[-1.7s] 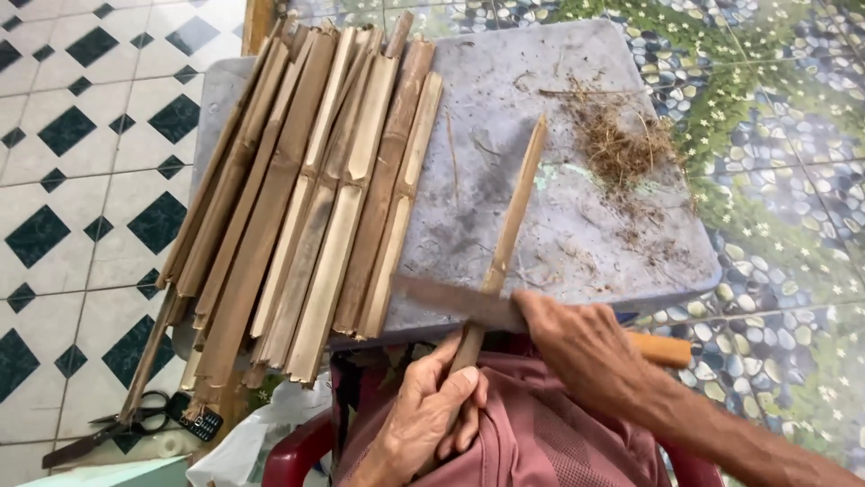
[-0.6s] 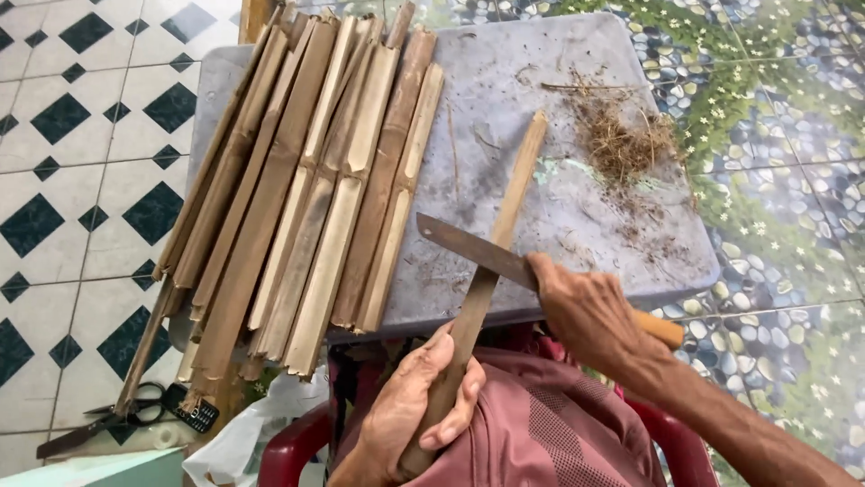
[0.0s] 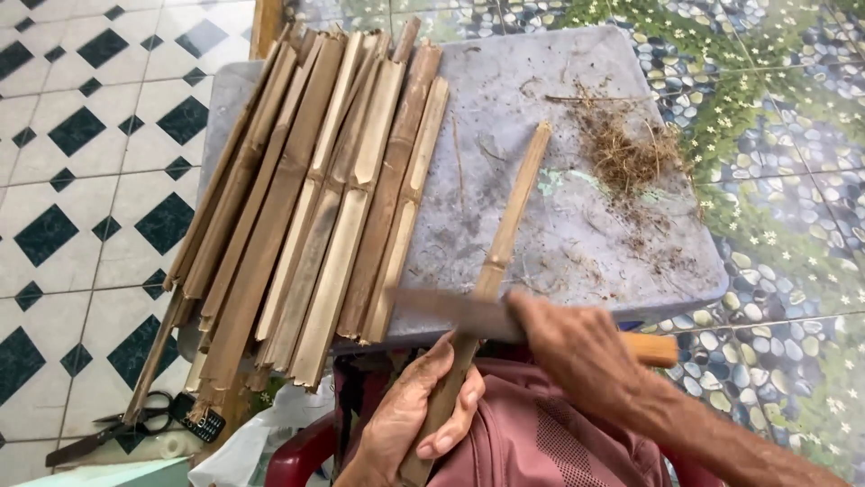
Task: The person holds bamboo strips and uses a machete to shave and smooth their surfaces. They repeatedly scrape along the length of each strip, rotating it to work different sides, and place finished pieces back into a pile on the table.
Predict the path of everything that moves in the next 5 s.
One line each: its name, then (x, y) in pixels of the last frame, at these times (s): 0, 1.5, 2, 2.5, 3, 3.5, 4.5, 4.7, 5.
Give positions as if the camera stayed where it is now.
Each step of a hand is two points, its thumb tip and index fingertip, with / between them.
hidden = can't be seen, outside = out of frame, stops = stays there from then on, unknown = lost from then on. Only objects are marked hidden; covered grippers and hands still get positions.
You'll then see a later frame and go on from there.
machete with wooden handle: (514, 322) (748, 161) (681, 193) (601, 191) (571, 165) (567, 152) (570, 171) (568, 178) (568, 162)
split bamboo strip: (487, 287) (561, 224) (506, 250) (473, 242) (480, 220) (484, 199) (487, 235) (495, 274) (483, 217)
left hand: (453, 347)/(479, 352) (452, 295)/(453, 289) (464, 277)/(444, 287) (425, 249)/(411, 280) (464, 238)/(453, 240) (440, 238)/(450, 205) (446, 257)/(465, 265) (503, 305)/(508, 305) unknown
right hand: (514, 332)/(520, 317) (671, 166)/(673, 203) (600, 206)/(576, 208) (549, 201)/(529, 195) (532, 178)/(518, 171) (535, 157)/(519, 149) (531, 178)/(540, 205) (537, 185)/(535, 221) (535, 165)/(538, 183)

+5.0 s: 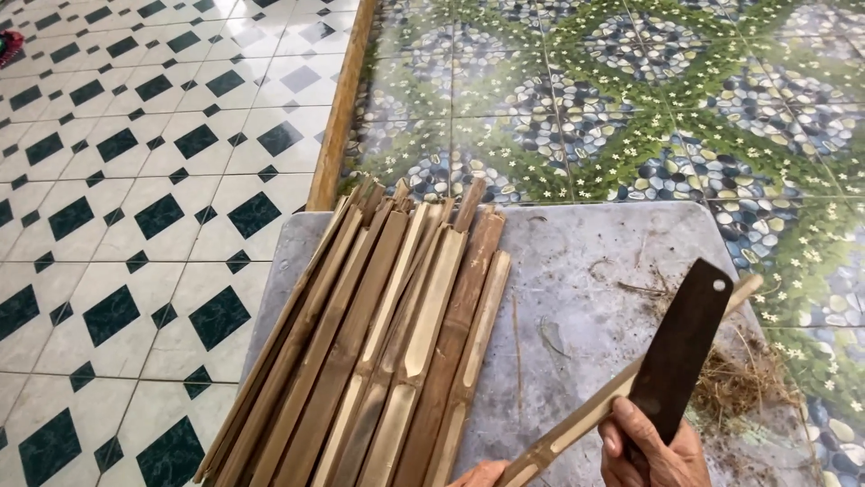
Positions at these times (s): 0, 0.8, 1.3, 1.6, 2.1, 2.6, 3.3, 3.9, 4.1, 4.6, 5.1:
machete with wooden handle: (660, 403) (684, 424) outside outside outside outside outside outside outside outside outside
split bamboo strip: (551, 446) (568, 440) outside outside outside outside outside outside outside outside outside
right hand: (617, 395)/(621, 419) (654, 422)/(652, 485) outside/(669, 454) outside outside outside outside outside/(780, 461) outside/(813, 455) outside outside

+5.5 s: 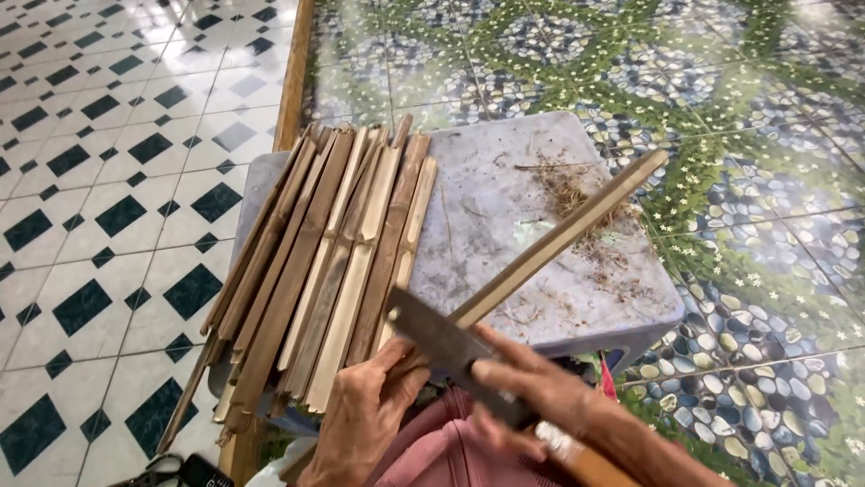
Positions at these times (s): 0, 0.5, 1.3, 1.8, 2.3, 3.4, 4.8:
machete with wooden handle: (503, 396) (509, 387) (607, 306) (719, 253) (533, 376) (617, 308) (539, 356)
split bamboo strip: (466, 314) (446, 322) (415, 355) (372, 375) (413, 325) (402, 355) (436, 326)
left hand: (424, 373)/(429, 336) (400, 383)/(392, 348) (364, 412)/(364, 383) (332, 426)/(336, 402) (390, 360)/(387, 318) (372, 388)/(372, 352) (392, 380)/(398, 342)
right hand: (480, 372)/(464, 321) (490, 362)/(462, 313) (596, 275)/(579, 229) (713, 195)/(707, 180) (511, 335)/(491, 289) (609, 268)/(591, 232) (521, 325)/(496, 279)

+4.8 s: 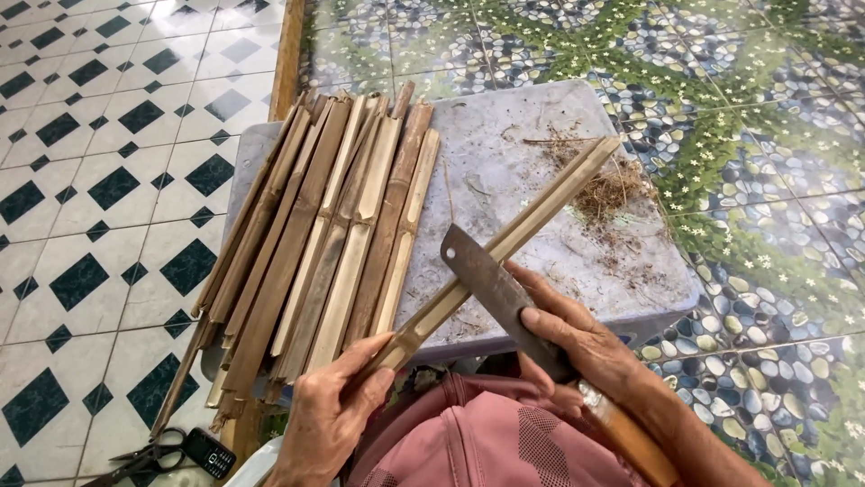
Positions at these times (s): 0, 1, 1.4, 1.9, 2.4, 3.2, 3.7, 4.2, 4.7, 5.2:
machete with wooden handle: (545, 349) (528, 376) (536, 373) (565, 331) (580, 323) (528, 377) (535, 360) (571, 311) (642, 266) (509, 389)
split bamboo strip: (435, 314) (428, 328) (430, 335) (420, 350) (407, 344) (422, 329) (414, 337) (414, 352) (386, 380) (440, 314)
left hand: (388, 371)/(394, 330) (384, 383)/(387, 340) (385, 391)/(387, 348) (372, 400)/(379, 365) (393, 413)/(383, 344) (394, 403)/(391, 338) (390, 402)/(388, 344) (380, 415)/(387, 356) (348, 448)/(357, 388) (415, 361)/(421, 331)
right hand: (527, 317)/(501, 264) (510, 349)/(491, 291) (516, 342)/(501, 291) (551, 299)/(543, 255) (565, 294)/(539, 252) (510, 352)/(478, 298) (516, 327)/(490, 285) (556, 282)/(536, 280) (635, 211)/(616, 227) (481, 363)/(477, 373)

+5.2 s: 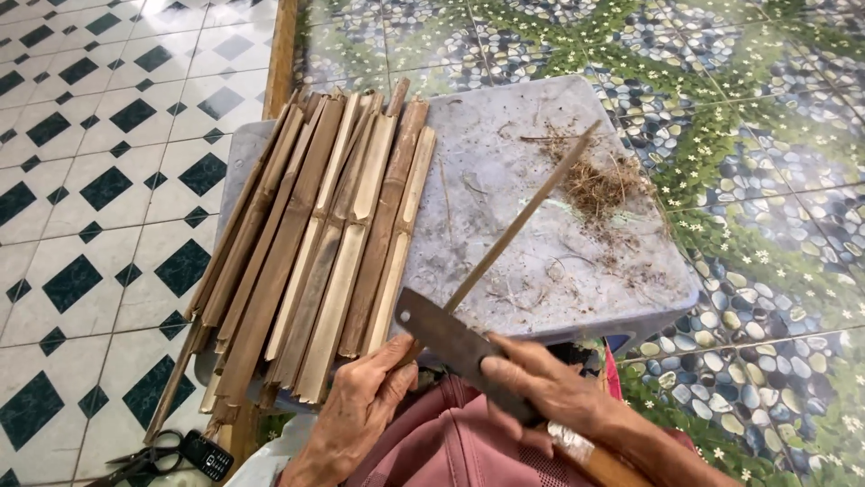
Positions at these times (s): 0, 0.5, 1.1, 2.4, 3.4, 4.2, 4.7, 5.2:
machete with wooden handle: (511, 395) (536, 360) (621, 302) (502, 406) (546, 351) (637, 293) (569, 330) (569, 332)
split bamboo strip: (439, 318) (425, 329) (407, 353) (424, 331) (428, 352) (388, 364) (413, 336) (419, 337)
left hand: (414, 367)/(420, 336) (399, 377)/(407, 322) (383, 394)/(393, 339) (397, 383)/(408, 345) (399, 395)/(406, 350) (368, 404)/(370, 363) (394, 373)/(386, 324) (396, 376)/(390, 331)
right hand: (482, 369)/(478, 378) (512, 332)/(507, 341) (612, 261)/(589, 278) (475, 374)/(450, 357) (523, 313)/(504, 325) (633, 239)/(612, 265) (557, 294)/(540, 304) (556, 307)/(540, 306)

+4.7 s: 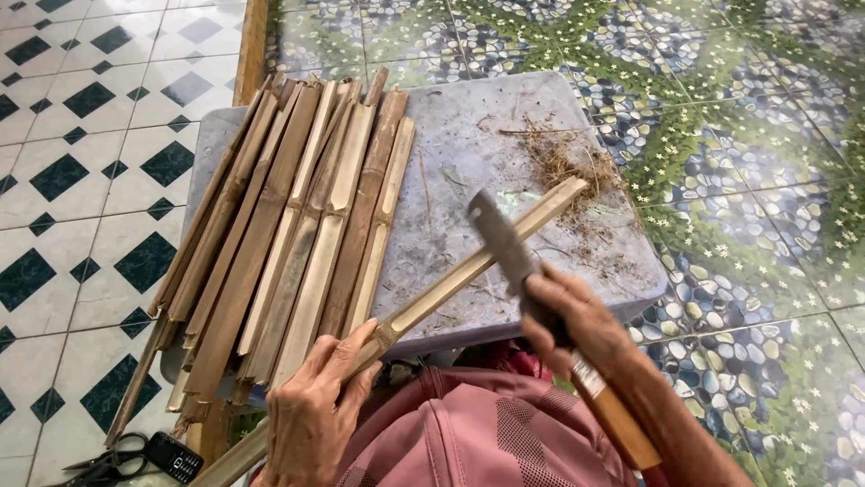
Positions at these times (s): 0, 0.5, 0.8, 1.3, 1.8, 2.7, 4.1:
machete with wooden handle: (549, 318) (549, 320) (609, 269) (533, 329) (507, 308) (537, 285) (517, 334)
split bamboo strip: (395, 327) (401, 328) (374, 345) (415, 315) (426, 283) (446, 284) (437, 281)
left hand: (375, 365)/(367, 315) (378, 368)/(371, 322) (343, 393)/(335, 347) (380, 363)/(404, 348) (404, 319)/(401, 276) (402, 327)/(398, 317) (390, 326)/(378, 342)
right hand: (537, 283)/(520, 293) (536, 295)/(521, 295) (606, 228)/(581, 239) (518, 301)/(493, 279) (499, 289)/(485, 239) (537, 276)/(528, 227) (497, 312)/(493, 250)

